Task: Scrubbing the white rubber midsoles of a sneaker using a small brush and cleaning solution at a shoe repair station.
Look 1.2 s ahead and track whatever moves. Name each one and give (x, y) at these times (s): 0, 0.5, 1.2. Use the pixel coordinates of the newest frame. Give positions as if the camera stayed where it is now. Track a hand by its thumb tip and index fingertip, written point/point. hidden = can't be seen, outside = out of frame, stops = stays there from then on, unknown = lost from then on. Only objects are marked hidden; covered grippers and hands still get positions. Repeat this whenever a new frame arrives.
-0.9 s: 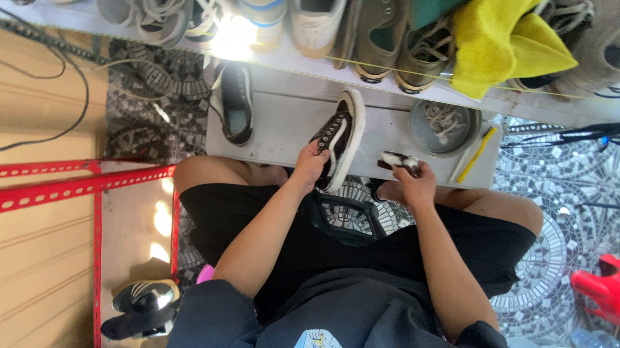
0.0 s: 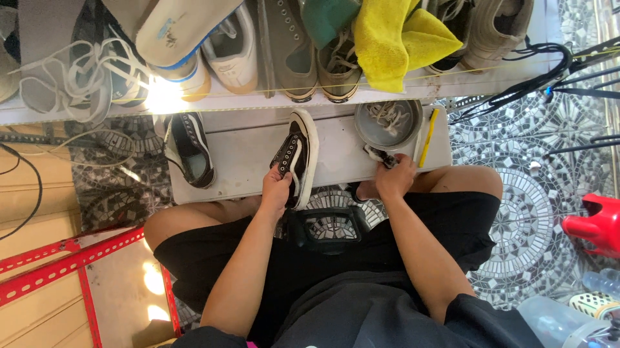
right hand: (380, 166)/(397, 157) (418, 146)/(426, 147) (420, 148)/(424, 144)

